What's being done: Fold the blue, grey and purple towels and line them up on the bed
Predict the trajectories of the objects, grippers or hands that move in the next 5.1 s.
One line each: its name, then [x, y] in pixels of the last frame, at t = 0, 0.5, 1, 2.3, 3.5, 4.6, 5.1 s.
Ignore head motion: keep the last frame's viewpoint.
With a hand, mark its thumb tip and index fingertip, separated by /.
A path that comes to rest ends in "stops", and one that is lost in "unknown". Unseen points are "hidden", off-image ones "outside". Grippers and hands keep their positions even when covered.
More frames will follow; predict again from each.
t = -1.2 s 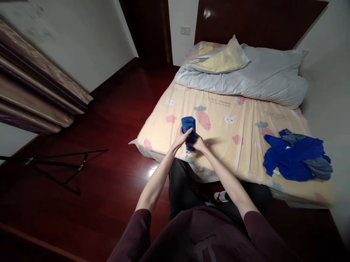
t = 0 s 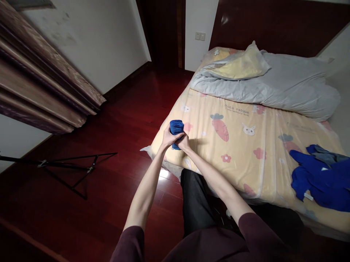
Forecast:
teal-blue towel: [177, 133] [177, 133] [180, 130] [187, 133] stops
royal blue towel: [320, 173] [320, 173] [320, 173] [320, 171] [248, 182] [222, 178] [219, 167]
grey towel: [328, 156] [328, 156] [328, 156] [328, 156] outside outside outside
left hand: [183, 133]/[178, 126] [184, 134]/[178, 127] [175, 142]/[155, 129] [205, 202]/[201, 190] [235, 196]/[227, 193] [203, 182]/[201, 178] [175, 160]/[175, 162]
right hand: [171, 137]/[175, 130] [173, 137]/[175, 130] [181, 148]/[192, 133] [323, 185]/[324, 180] [231, 214]/[227, 208] [276, 184]/[276, 174] [304, 178]/[297, 176]

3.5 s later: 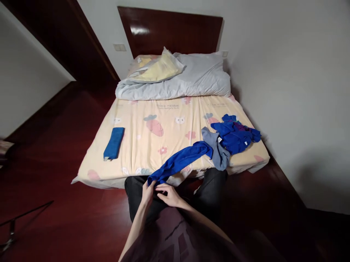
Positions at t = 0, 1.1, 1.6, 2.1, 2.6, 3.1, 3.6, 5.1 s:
royal blue towel: [179, 161] [150, 170] [142, 164] [146, 178] [147, 171] [149, 167] [154, 173] [162, 126]
grey towel: [217, 149] [187, 144] [187, 144] [205, 143] [222, 121] [236, 129] stops
left hand: [157, 178]/[156, 179] [113, 181]/[116, 178] [73, 176]/[76, 177] [83, 168]/[87, 174] [97, 159]/[100, 161] [102, 151]/[104, 148] [96, 157]/[96, 157] [85, 122]/[87, 126]
right hand: [158, 194]/[154, 191] [197, 153]/[195, 145] [206, 140]/[206, 141] [200, 150]/[201, 147] [230, 121]/[231, 115] [216, 133]/[217, 129] [192, 152]/[190, 152] [225, 115]/[225, 113]

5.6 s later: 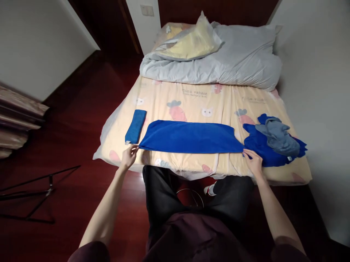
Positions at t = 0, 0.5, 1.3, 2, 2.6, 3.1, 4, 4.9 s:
royal blue towel: [191, 138] [189, 143] stops
left hand: [138, 148]/[139, 148] [141, 161]/[146, 160] [170, 149]/[170, 141] [170, 150]/[169, 142] [170, 150]/[169, 142] [170, 150]/[169, 142] [169, 149]/[169, 142] [159, 129]/[156, 123]
right hand: [244, 153]/[242, 153] [239, 164]/[235, 164] [179, 152]/[179, 143] [194, 146]/[196, 138] [215, 140]/[217, 134] [233, 136]/[237, 135] [223, 136]/[227, 132] [224, 136]/[228, 131]

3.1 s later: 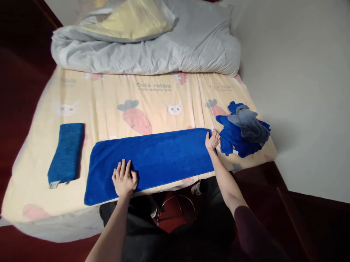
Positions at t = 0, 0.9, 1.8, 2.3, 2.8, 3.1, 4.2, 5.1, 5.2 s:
left hand: [134, 171]/[130, 160] [134, 170]/[131, 159] [111, 146]/[104, 138] [97, 178]/[95, 166] [105, 196]/[98, 185] [135, 235]/[131, 221] [165, 188]/[165, 184] stops
right hand: [208, 133]/[212, 129] [198, 133]/[201, 128] [199, 133]/[202, 127] [199, 133]/[202, 126] [216, 164]/[217, 154] [219, 165]/[222, 156] [159, 136]/[158, 133] [158, 131]/[157, 130] [158, 130]/[156, 128]

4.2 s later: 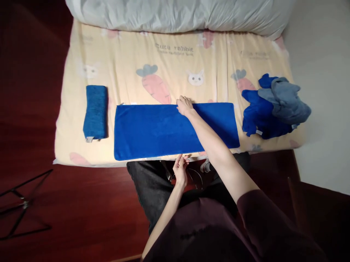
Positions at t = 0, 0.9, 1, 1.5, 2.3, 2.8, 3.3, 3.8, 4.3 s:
royal blue towel: [178, 131] [178, 130] [179, 130] [186, 129] hidden [209, 174] [190, 94] [185, 126] [185, 129]
left hand: [183, 157]/[182, 154] [182, 155]/[185, 151] [182, 155]/[185, 153] [149, 148]/[151, 150] unknown
right hand: [178, 107]/[177, 105] [178, 102]/[177, 101] [178, 100]/[176, 99] [189, 49]/[193, 51] unknown

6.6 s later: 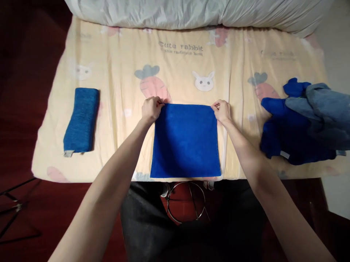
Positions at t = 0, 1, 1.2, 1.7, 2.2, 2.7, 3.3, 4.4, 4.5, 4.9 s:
royal blue towel: [186, 140] [185, 133] [185, 133] [185, 133] [186, 134] [185, 136] stops
left hand: [163, 105]/[162, 103] [178, 123]/[173, 109] [176, 152]/[175, 137] [154, 178]/[152, 164] [153, 174]/[156, 166] [151, 170]/[152, 165] [151, 163]/[151, 161] [151, 159]/[148, 158] [150, 161]/[146, 160] [162, 172]/[166, 161]
right hand: [209, 105]/[211, 107] [192, 119]/[196, 104] [193, 153]/[192, 138] [224, 174]/[224, 164] [217, 172]/[216, 162] [216, 168]/[215, 165] [215, 163]/[215, 162] [217, 158]/[215, 157] [219, 159]/[216, 155] [209, 166]/[202, 160]

